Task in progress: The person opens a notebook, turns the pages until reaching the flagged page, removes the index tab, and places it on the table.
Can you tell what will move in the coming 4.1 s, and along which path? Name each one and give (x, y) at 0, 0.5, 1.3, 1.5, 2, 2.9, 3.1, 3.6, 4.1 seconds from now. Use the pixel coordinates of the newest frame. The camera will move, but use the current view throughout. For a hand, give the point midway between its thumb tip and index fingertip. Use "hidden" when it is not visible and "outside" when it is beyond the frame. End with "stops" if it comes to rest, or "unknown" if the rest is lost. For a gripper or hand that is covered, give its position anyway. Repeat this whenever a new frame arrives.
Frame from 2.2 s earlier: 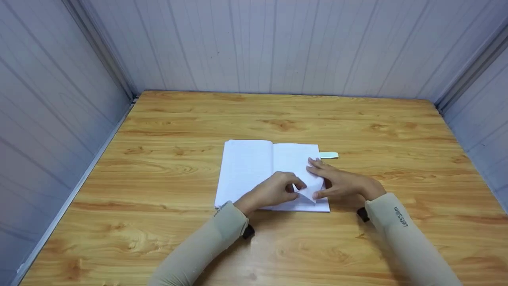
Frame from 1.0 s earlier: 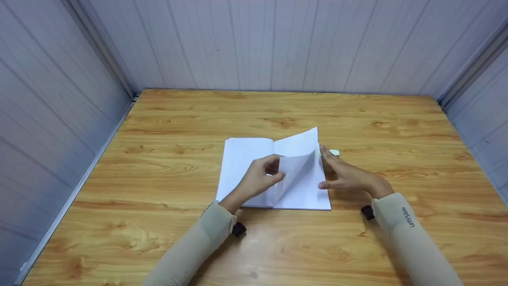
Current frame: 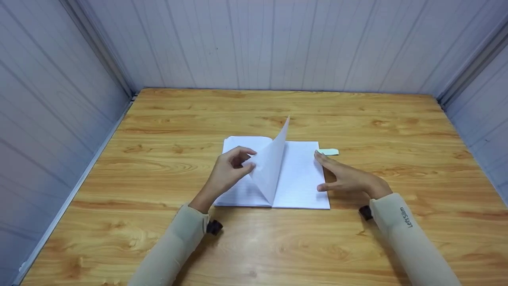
white lined notebook page: (270, 162) (262, 161) (255, 165) (250, 169) (247, 171) stops
left hand: (253, 159) (244, 160) (241, 166) (245, 173) (243, 182) (240, 185) unknown

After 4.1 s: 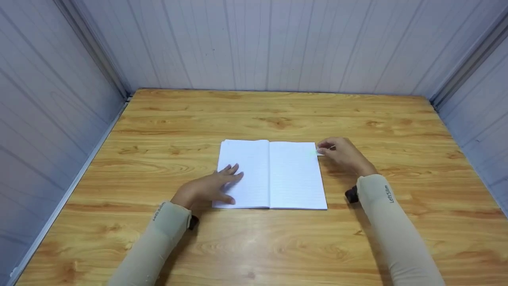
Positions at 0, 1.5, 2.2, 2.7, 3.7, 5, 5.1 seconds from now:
pale green index tab: (319, 153) (316, 153) (317, 153) (320, 155) (330, 154) (338, 158) (338, 158)
right hand: (315, 148) (314, 151) (316, 150) (317, 149) (325, 150) (334, 154) (333, 154)

